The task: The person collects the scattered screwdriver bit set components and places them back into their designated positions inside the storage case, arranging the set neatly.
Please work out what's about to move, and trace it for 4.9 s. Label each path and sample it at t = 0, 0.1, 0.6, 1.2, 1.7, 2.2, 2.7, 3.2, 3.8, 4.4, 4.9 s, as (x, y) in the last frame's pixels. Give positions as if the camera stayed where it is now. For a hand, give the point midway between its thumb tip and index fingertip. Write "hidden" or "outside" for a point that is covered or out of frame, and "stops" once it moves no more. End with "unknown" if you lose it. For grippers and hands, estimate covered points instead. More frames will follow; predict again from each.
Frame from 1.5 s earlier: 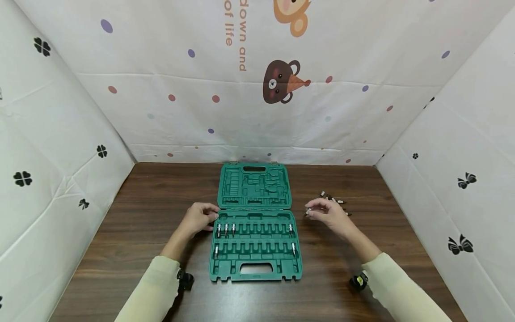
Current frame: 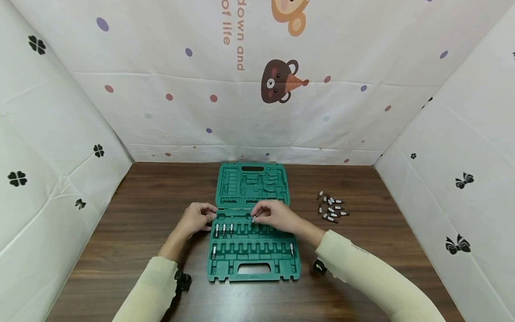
silver and black bit socket: (253, 220) (251, 219) (242, 223) (239, 228) stops
right hand: (253, 221) (251, 221) (242, 225) (238, 229) (237, 228) (236, 226) (235, 225) (237, 226) (242, 227) (266, 216) (291, 214)

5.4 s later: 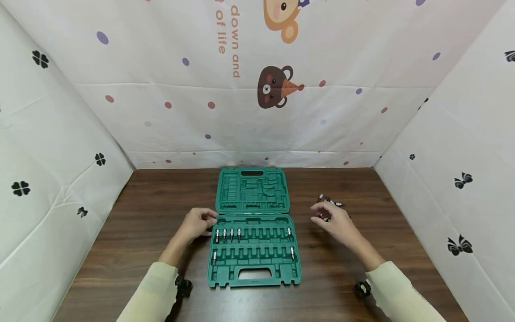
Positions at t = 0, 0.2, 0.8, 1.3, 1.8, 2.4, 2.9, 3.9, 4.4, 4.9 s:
silver and black bit socket: (331, 222) (331, 222) (331, 222) (331, 222) (329, 221) (325, 220) (316, 218) (290, 220) (273, 222) (259, 224)
right hand: (314, 216) (321, 217) (331, 225) (333, 225) (333, 225) (330, 224) (319, 221) (293, 221) (275, 224) (259, 226)

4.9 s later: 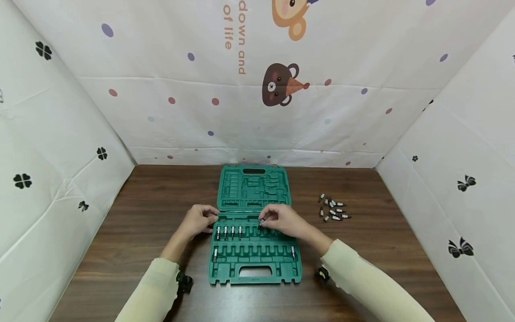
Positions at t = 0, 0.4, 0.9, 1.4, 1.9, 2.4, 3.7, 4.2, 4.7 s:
silver and black bit socket: (261, 223) (251, 226) (247, 230) stops
right hand: (261, 225) (251, 229) (247, 232) (245, 231) (245, 229) (245, 228) (272, 220) (302, 216) (328, 215)

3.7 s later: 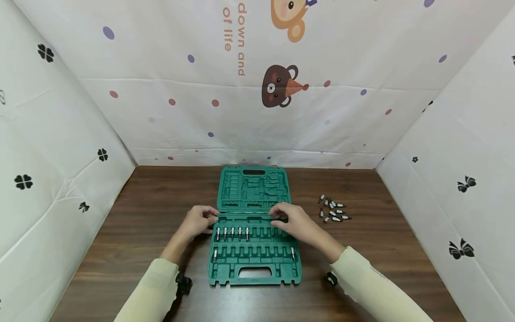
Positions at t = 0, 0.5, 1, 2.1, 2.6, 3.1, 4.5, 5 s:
silver and black bit socket: (346, 217) (346, 217) (346, 217) (346, 217) (346, 217) (346, 216) (323, 213) (308, 216)
right hand: (272, 221) (302, 217) (328, 216) (347, 220) (348, 220) (349, 220) (325, 215) (309, 218)

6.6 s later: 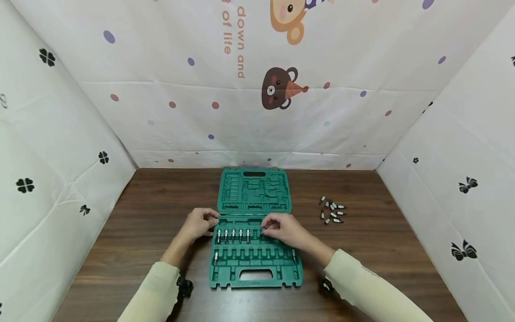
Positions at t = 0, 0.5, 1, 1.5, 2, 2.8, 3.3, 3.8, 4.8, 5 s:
right hand: (263, 233) (256, 234) (254, 234) (253, 232) (253, 232) (253, 231) (255, 229) (274, 225) (319, 216) (325, 217)

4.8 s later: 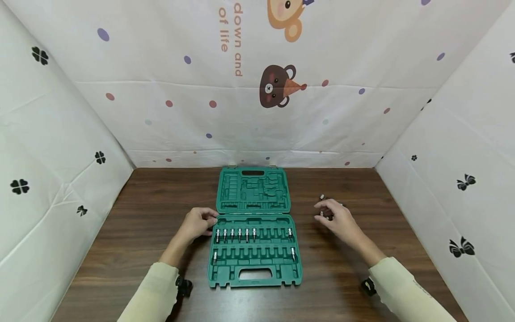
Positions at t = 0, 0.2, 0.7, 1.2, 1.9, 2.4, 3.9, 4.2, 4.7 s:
silver and black bit socket: (337, 219) (337, 219) (337, 219) (337, 219) (335, 219) (332, 215) (283, 220) (273, 224) (264, 228)
right hand: (318, 214) (324, 216) (334, 220) (337, 221) (338, 222) (337, 219) (285, 220) (274, 225) (264, 230)

